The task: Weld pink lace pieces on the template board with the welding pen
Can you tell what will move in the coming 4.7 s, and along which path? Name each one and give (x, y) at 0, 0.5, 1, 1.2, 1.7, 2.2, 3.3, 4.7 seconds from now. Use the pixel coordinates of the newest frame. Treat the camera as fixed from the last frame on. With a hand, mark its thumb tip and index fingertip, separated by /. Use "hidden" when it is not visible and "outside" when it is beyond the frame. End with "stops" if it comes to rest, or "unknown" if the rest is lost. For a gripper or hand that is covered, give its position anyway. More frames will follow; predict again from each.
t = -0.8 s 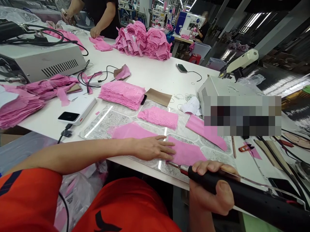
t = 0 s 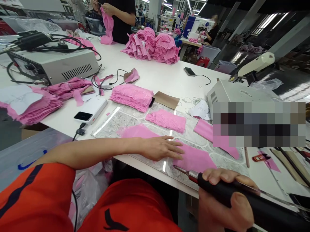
black-handled welding pen: (247, 204) (222, 192) (211, 185) (211, 185) (213, 182) (212, 181) (208, 174) (217, 174)
flat pink fabric piece: (143, 133) (147, 140) (145, 139) (145, 139) (145, 139) (146, 139) (148, 143) (151, 145)
left hand: (167, 154)/(181, 161) (144, 157)/(154, 158) (142, 156)/(152, 157) unknown
right hand: (231, 190)/(238, 180) (205, 182)/(208, 170) (195, 176)/(197, 165) (195, 176)/(198, 165) (199, 174)/(202, 162) (197, 173)/(199, 161) (193, 165)/(196, 157) (200, 165)/(202, 155)

